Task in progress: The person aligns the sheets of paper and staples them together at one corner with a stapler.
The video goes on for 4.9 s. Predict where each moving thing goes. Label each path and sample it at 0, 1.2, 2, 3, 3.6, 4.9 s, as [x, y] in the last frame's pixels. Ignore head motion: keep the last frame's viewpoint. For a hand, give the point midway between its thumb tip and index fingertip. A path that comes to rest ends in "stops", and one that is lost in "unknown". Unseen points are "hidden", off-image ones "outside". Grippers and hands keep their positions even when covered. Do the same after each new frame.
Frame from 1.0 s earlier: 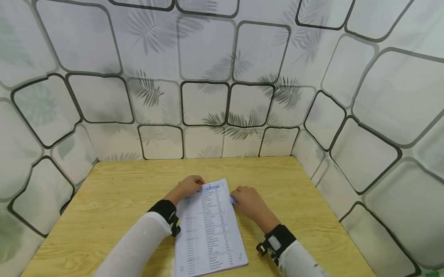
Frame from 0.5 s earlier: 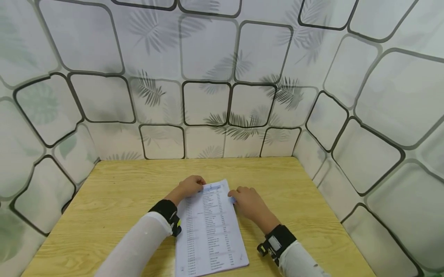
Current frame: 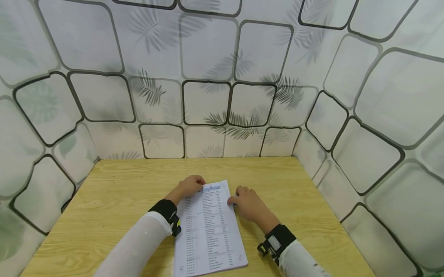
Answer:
right hand: [232, 203] [235, 194] [228, 196] [223, 183] [223, 184] [219, 175]

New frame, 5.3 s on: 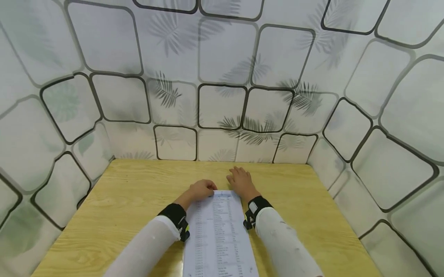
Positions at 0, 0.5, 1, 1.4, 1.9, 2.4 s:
right hand: [229, 173] [228, 175] [228, 176] [229, 173] [236, 170] [238, 189]

